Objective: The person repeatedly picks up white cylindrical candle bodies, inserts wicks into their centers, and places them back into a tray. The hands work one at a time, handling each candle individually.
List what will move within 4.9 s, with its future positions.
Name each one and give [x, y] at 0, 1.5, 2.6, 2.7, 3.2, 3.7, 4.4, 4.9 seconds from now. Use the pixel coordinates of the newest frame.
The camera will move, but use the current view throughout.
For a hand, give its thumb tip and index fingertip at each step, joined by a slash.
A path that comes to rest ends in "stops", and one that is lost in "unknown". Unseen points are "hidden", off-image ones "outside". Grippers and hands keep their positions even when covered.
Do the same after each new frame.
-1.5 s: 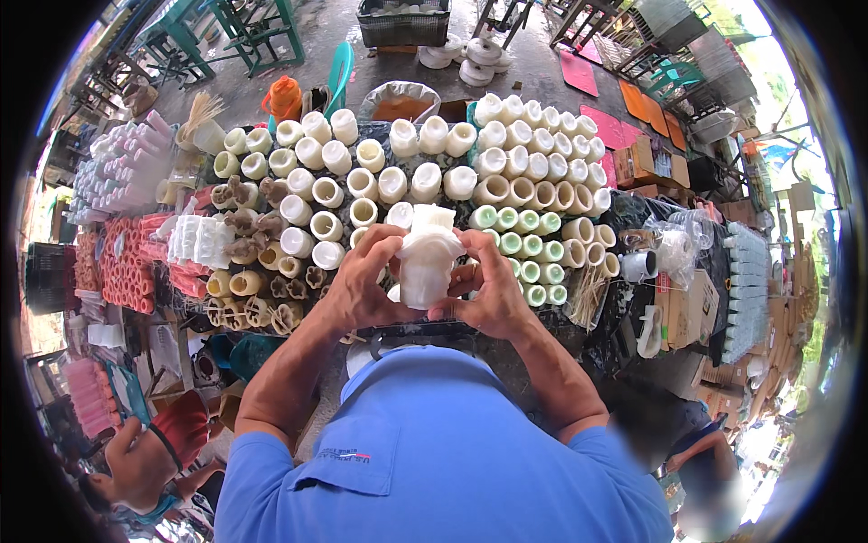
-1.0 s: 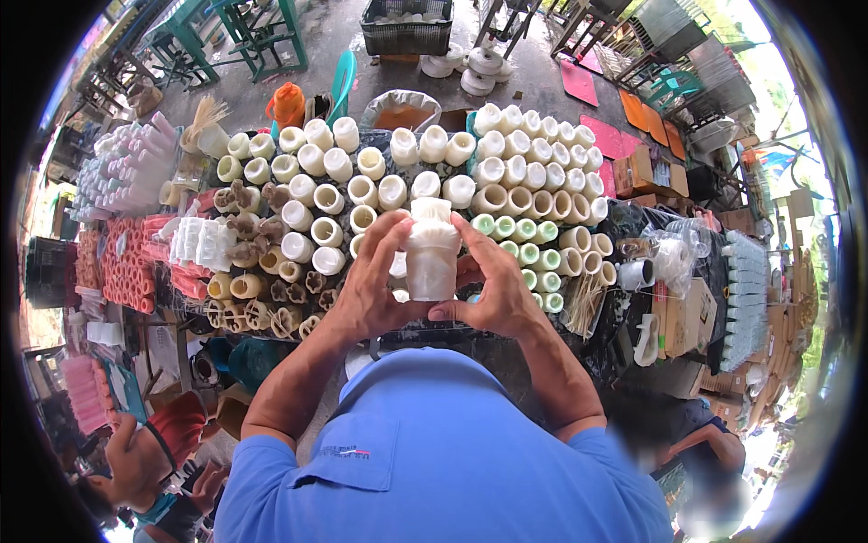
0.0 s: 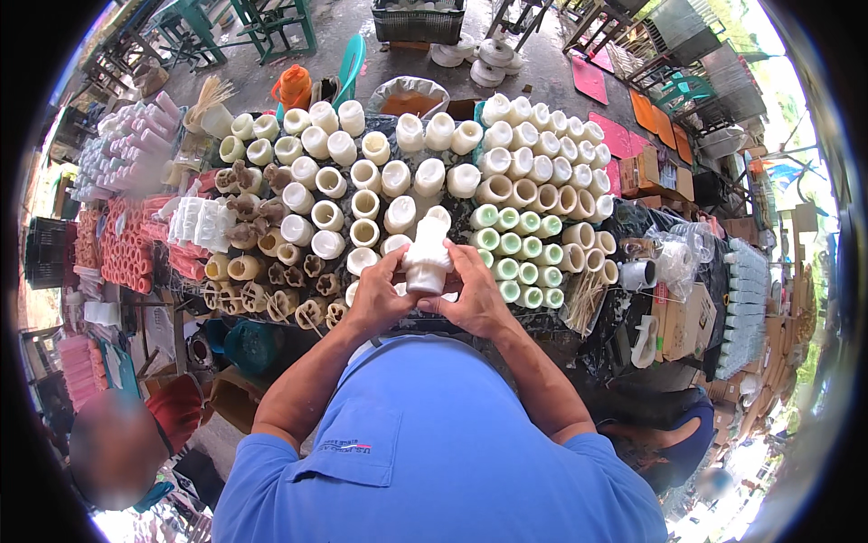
white silicone candle mold: [426, 270] [422, 264] [422, 276] [423, 276] [451, 297] [469, 271] [418, 243] [435, 249]
white sculpted candle: [431, 235] [415, 225] [415, 248] [416, 248] [410, 186] stops
left hand: [429, 296]/[411, 245] [422, 287]/[401, 256] [413, 230]/[414, 234] [416, 229]/[417, 232] [427, 195]/[413, 176] [425, 225]/[409, 181] [378, 201]/[398, 219] [440, 256]/[435, 247]
right hand: [418, 306]/[445, 242] [423, 290]/[442, 248] [440, 286]/[432, 260] [445, 285]/[435, 260] [469, 303]/[464, 277] [471, 272]/[476, 258] [426, 250]/[429, 233] [449, 249]/[453, 240]

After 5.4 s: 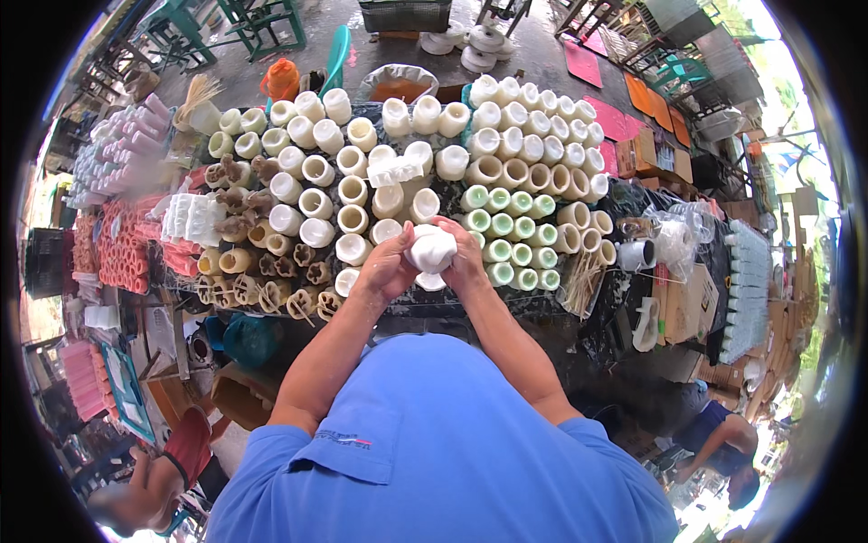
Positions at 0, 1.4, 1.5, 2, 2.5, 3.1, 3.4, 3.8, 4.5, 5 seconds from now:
white silicone candle mold: [433, 250] [434, 237] [430, 242] [424, 240] [420, 253] [394, 232] [396, 247] [409, 259] [527, 264] [475, 269]
thin candle wick: hidden hidden hidden hidden hidden hidden [582, 273] [585, 269] [562, 240] [531, 250]
left hand: [404, 224]/[426, 230] [425, 261]/[420, 217] [436, 258]/[432, 218] [433, 259]/[431, 232] [424, 269]/[429, 258] [415, 244]/[402, 221] [418, 260]/[403, 232] [433, 278]/[417, 246] [533, 288]/[536, 260] [486, 288]/[499, 257]
right hand: [443, 222]/[433, 218] [415, 235]/[440, 231] [407, 245]/[429, 236] [447, 238]/[439, 228] [425, 282]/[437, 262] [528, 271]/[534, 261] [566, 274]/[569, 277] [576, 273]/[578, 275] [563, 241]/[562, 239] [542, 248]/[536, 241]

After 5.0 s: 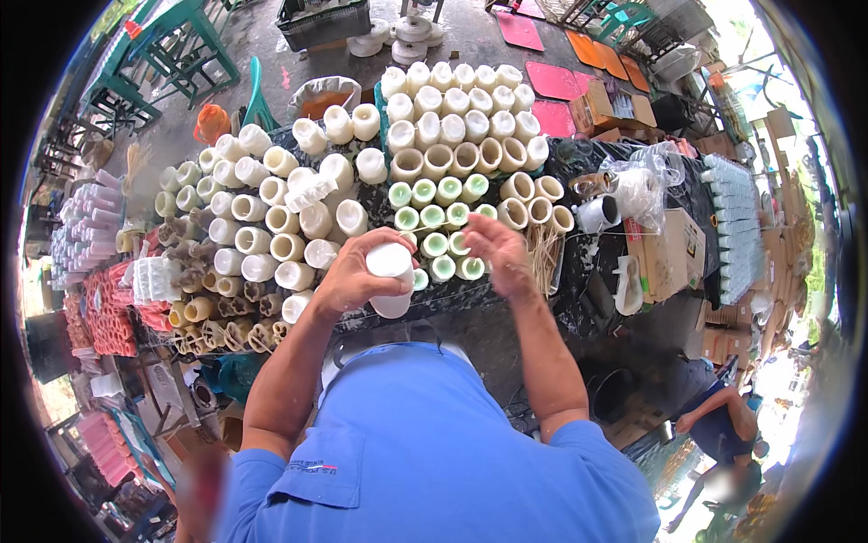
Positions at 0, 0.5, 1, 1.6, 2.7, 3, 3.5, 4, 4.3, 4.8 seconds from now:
white silicone candle mold: [389, 276] [370, 296] [332, 326] [349, 301] [347, 302] [348, 307] [342, 308] [323, 301] stops
thin candle wick: [464, 238] [408, 248] [377, 250] [390, 216] [368, 249] [363, 259] [358, 249] [328, 295] [321, 293] hidden
left hand: [404, 293]/[413, 257] [382, 325]/[386, 287] [333, 350]/[357, 305] [360, 309]/[353, 275] [359, 323]/[352, 291] [359, 329]/[352, 296] [359, 318]/[350, 284] [338, 304]/[318, 293] [339, 300]/[320, 289] [342, 299]/[323, 281]
right hand: [473, 234]/[470, 226] [438, 202]/[426, 214] [400, 220]/[391, 227] [382, 219]/[376, 222] [403, 235]/[387, 229] [388, 230]/[378, 224] [383, 225]/[368, 228] [343, 299]/[337, 291] [327, 295]/[327, 290] [326, 291]/[323, 285]

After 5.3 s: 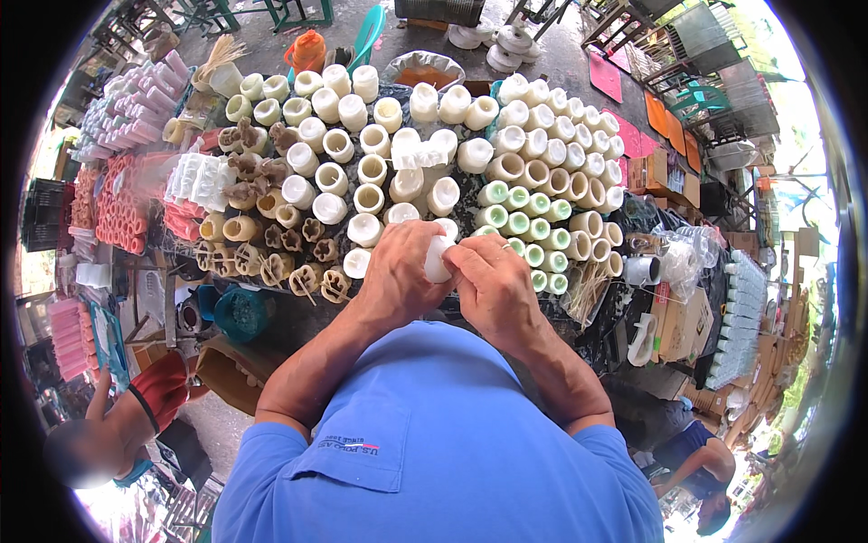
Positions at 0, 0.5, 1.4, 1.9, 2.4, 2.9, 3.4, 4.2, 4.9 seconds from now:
white silicone candle mold: [438, 259] [434, 261] [395, 233] [390, 230] [404, 226] [412, 223] [390, 208] [372, 209] [403, 78]
left hand: [452, 268]/[440, 234] [449, 278]/[436, 235] [365, 191]/[386, 195] [368, 194]/[391, 190] [377, 193]/[396, 193] [372, 183]/[382, 181] [343, 178]/[356, 172] [342, 204]/[353, 202] [320, 226]/[324, 223]
right hand: [455, 270]/[450, 254] [452, 278]/[439, 264] [447, 274]/[453, 258] [404, 235]/[404, 228] [397, 238]/[400, 220] [426, 250]/[423, 228] [432, 251]/[429, 247] [364, 237]/[393, 189] [399, 85]/[414, 67]

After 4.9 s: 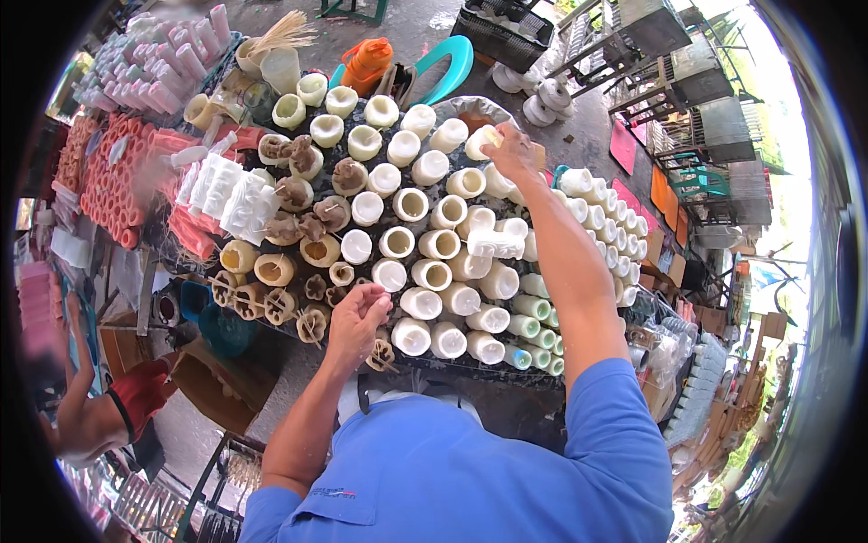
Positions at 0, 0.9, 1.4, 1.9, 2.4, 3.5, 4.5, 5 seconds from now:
white sculpted candle: [496, 244] [490, 242] [351, 286] [187, 232] [185, 164] [179, 167] [186, 177] [186, 177]
left hand: [384, 298]/[385, 291] [434, 320]/[423, 299] [374, 294]/[363, 271] [228, 244]/[184, 212] [186, 174]/[172, 161] [186, 167]/[172, 153] [497, 321]/[489, 304] [494, 315]/[486, 311]
right hand: [481, 149]/[498, 131] [505, 258]/[499, 225] [390, 335]/[390, 285] [425, 347]/[426, 333] [445, 345]/[450, 334] [480, 195]/[499, 166] [513, 321]/[506, 313] [515, 315]/[506, 316]

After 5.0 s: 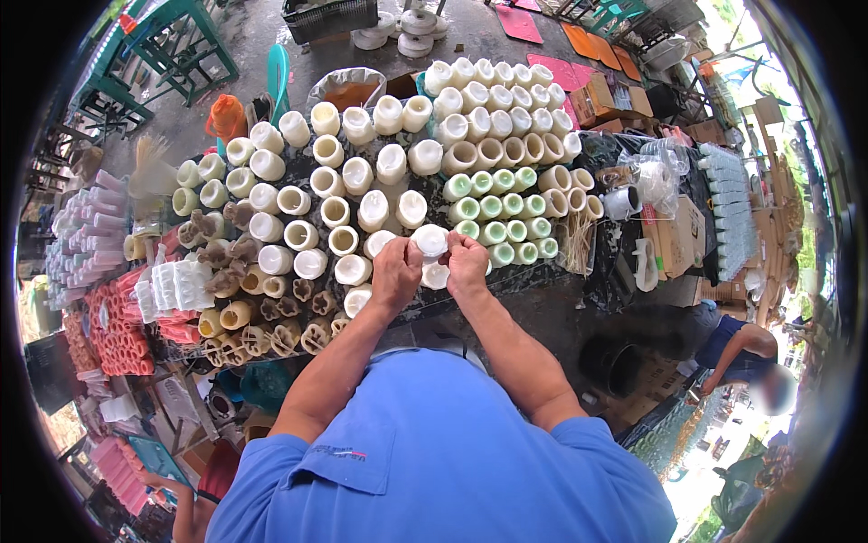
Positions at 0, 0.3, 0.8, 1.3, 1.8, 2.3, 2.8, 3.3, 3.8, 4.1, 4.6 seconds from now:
white silicone candle mold: [430, 242] [427, 242] [429, 237] [428, 249] [436, 245] [430, 248] [426, 264] [426, 235] [429, 211] [432, 222] [415, 239]
white sculpted candle: hidden hidden hidden hidden hidden hidden hidden [425, 237] [430, 237] [428, 262] [414, 292]
left hand: [413, 242]/[409, 244] [401, 244]/[405, 256] [406, 233]/[405, 240] [409, 270]/[421, 228] [436, 275]/[426, 221] [413, 249]/[412, 246] [400, 247]/[400, 258] [400, 231]/[412, 225] [399, 205]/[415, 195] [393, 207]/[416, 206] [370, 213]/[394, 226]
right hand: [449, 230]/[441, 236] [445, 229]/[438, 238] [449, 228]/[442, 220] [442, 252]/[428, 222] [448, 237]/[443, 225] [449, 238]/[441, 239] [444, 245]/[446, 258] [448, 218]/[438, 227] [456, 214]/[439, 199] [461, 226]/[447, 218] [447, 247]/[431, 222]

